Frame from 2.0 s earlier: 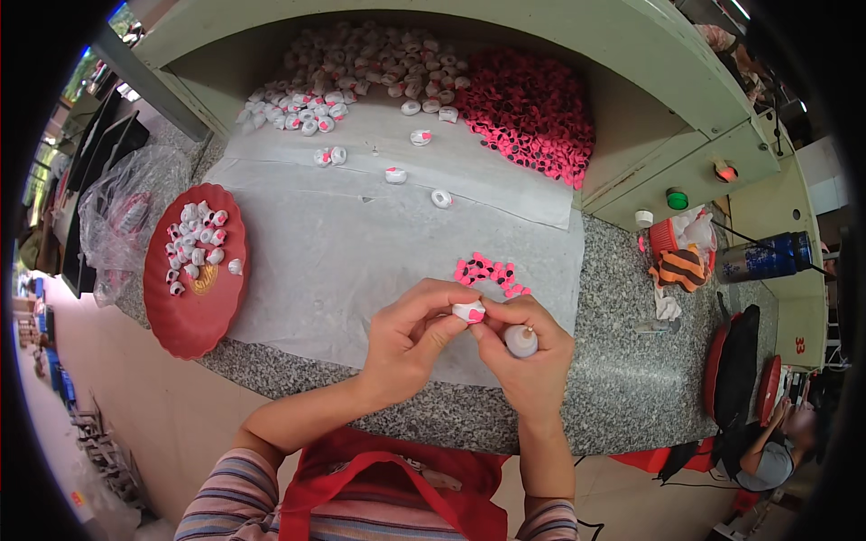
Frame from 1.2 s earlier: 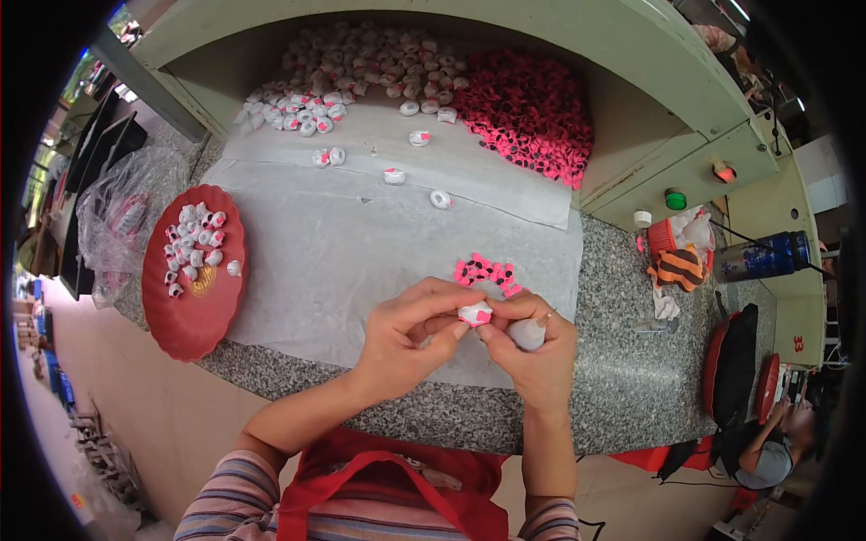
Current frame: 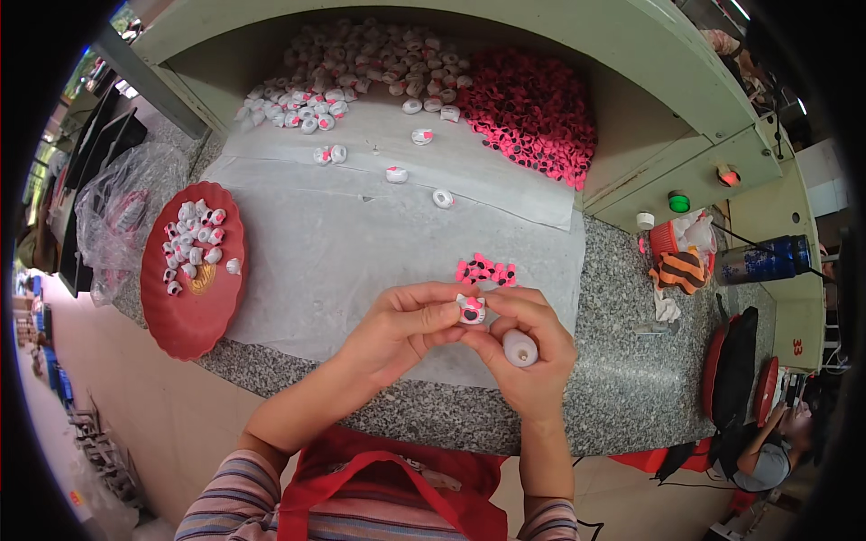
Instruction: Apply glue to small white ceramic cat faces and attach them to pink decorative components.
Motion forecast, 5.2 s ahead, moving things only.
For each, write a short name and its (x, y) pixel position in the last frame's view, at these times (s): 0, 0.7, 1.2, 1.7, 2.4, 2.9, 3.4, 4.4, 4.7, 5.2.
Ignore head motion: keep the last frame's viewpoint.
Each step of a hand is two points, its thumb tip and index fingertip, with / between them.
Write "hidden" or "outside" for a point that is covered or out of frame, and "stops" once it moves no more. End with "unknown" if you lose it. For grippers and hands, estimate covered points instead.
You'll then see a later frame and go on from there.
small glue bottle: (520, 348) (531, 343) (526, 328) (530, 323) (525, 298) (553, 326) (518, 382) (511, 389) (518, 388) (519, 387)
white ceramic cat face: (442, 199) (442, 199) (442, 199) (442, 199) (442, 199) (456, 257) (447, 282) (450, 298) stops
left hand: (452, 303)/(471, 286) (467, 343)/(464, 308) (468, 335)/(463, 306) (472, 333)/(472, 300) (273, 228)/(256, 199) (461, 271)/(463, 238) (450, 309)/(451, 260) (448, 316)/(455, 275) (446, 311)/(453, 269) (451, 316)/(459, 273)
right hand: (472, 334)/(494, 303) (482, 340)/(494, 313) (491, 329)/(488, 301) (489, 322)/(491, 297) (494, 303)/(510, 278) (536, 332)/(555, 295) (499, 388)/(522, 355) (488, 384)/(517, 356) (495, 381)/(523, 356) (496, 380)/(524, 355)

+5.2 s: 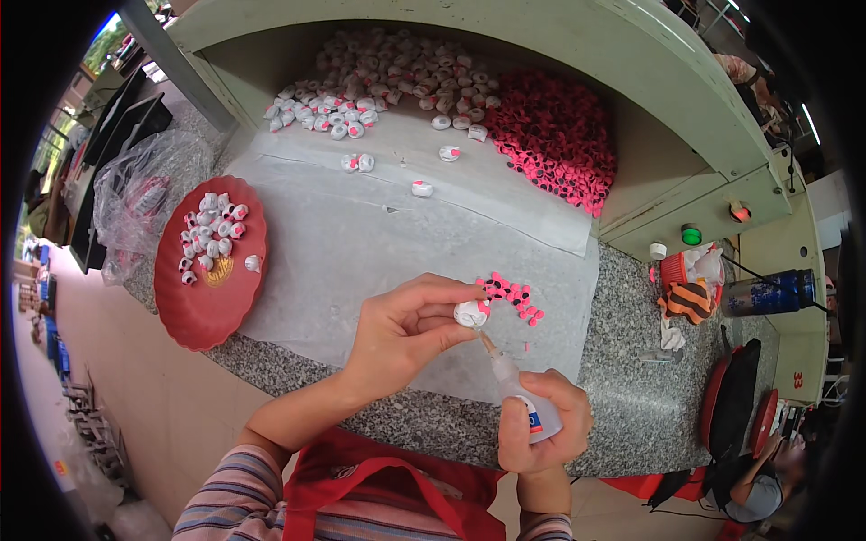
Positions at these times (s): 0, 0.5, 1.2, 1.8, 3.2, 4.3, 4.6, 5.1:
small glue bottle: (528, 403) (532, 405) (534, 405) (530, 408) (573, 327) (547, 367) (544, 366) (533, 369)
white ceramic cat face: (471, 314) (471, 308) (469, 307) (471, 311) (476, 314) (493, 336) (491, 337) (490, 330)
left hand: (466, 331)/(478, 290) (463, 330)/(473, 284) (458, 330)/(469, 280) (463, 333)/(473, 282) (473, 333)/(480, 290) (480, 345)/(498, 323) (481, 345)/(498, 323) (475, 326)/(488, 301)
right hand: (505, 395)/(535, 373) (512, 399)/(539, 376) (515, 396)/(541, 375) (511, 398)/(535, 377) (551, 318)/(561, 312) (498, 348)/(510, 331) (496, 350)/(507, 331) (487, 349)/(509, 323)

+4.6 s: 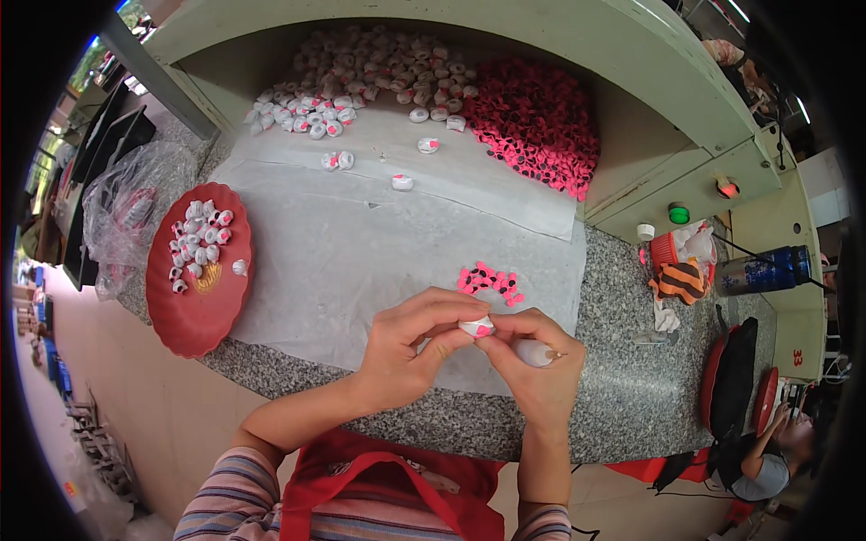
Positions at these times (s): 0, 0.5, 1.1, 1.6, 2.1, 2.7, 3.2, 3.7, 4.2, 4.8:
small glue bottle: (533, 353) (521, 357) (536, 350) (535, 345) (563, 323) (550, 313) (531, 391) (527, 388) (524, 389) (532, 390)
white ceramic cat face: (402, 183) (402, 183) (402, 183) (402, 183) (402, 183) (453, 228) (463, 301) stops
left hand: (467, 335)/(483, 312) (460, 317)/(472, 291) (469, 343)/(472, 314) (468, 338)/(475, 309) (304, 253)/(297, 228) (441, 235)/(449, 210) (460, 321)/(467, 275) (461, 320)/(465, 276) (459, 322)/(467, 280) (457, 318)/(464, 273)
right hand: (483, 339)/(494, 319) (473, 338)/(494, 311) (482, 343)/(495, 321) (484, 336)/(493, 315) (519, 307)/(534, 293) (534, 327)/(562, 296) (513, 387)/(542, 363) (509, 384)/(537, 362) (505, 385)/(532, 362) (516, 385)/(538, 364)

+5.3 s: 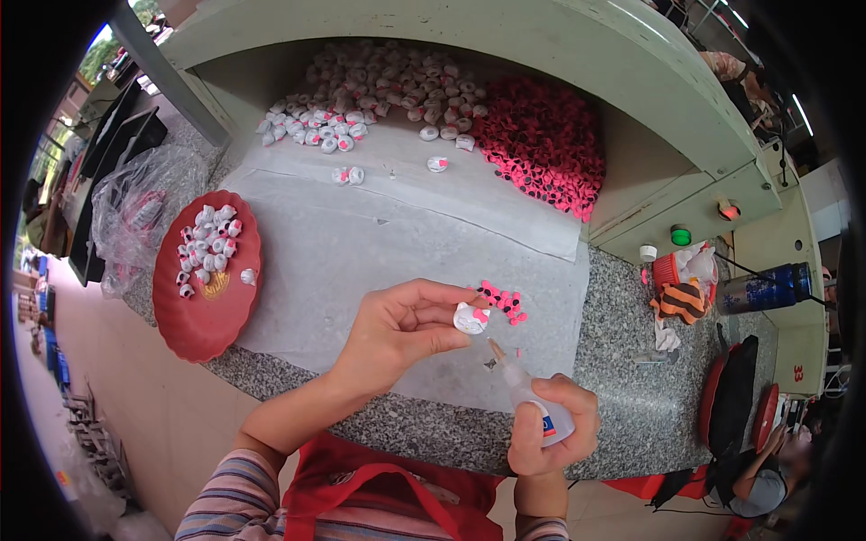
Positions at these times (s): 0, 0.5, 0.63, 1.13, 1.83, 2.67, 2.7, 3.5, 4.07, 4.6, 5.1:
small glue bottle: (537, 407) (533, 409) (534, 409) (533, 327) (537, 354) (522, 367) (523, 366) (513, 373) (513, 368) (521, 370) (513, 353)
white ceramic cat face: (471, 318) (471, 317) (474, 319) (439, 297) (456, 317) (465, 340) (466, 340) (459, 343) (458, 333) (461, 357) (453, 343)
pink and black decorative piece: hidden hidden hidden hidden (496, 329) (472, 349) (471, 349) (464, 342) (459, 337) hidden hidden
left hand: (462, 339)/(470, 296) (460, 338)/(469, 293) (462, 340)/(471, 294) (435, 318)/(440, 279) (452, 334)/(459, 297) (454, 352)/(468, 319) (456, 352)/(468, 320) (451, 350)/(464, 329) (444, 332)/(459, 312) (456, 371)/(457, 335) (454, 357)/(453, 330)
right hand: (521, 401)/(543, 381) (517, 403)/(540, 383) (518, 404)/(540, 383) (532, 325)/(532, 318) (501, 335)/(504, 328) (472, 356)/(485, 337) (471, 356)/(484, 334) (468, 354)/(480, 338) (471, 348)/(483, 329) (463, 368)/(481, 342) (466, 344)/(473, 334)

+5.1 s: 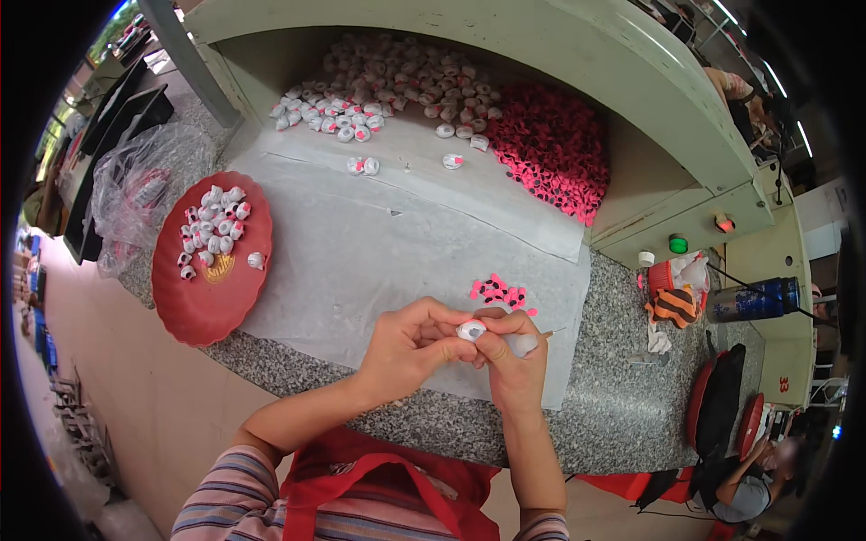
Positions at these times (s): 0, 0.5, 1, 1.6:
small glue bottle: (522, 345) (505, 330) (536, 329) (535, 394)
white ceramic cat face: (371, 166) (371, 166) (437, 227) (472, 309)
left hand: (467, 347)/(466, 321) (295, 206)/(286, 186) (434, 230)/(436, 212) (469, 326)/(475, 285)
right hand: (477, 335)/(484, 326) (475, 335)/(489, 314) (521, 337)/(542, 305) (520, 394)/(535, 370)

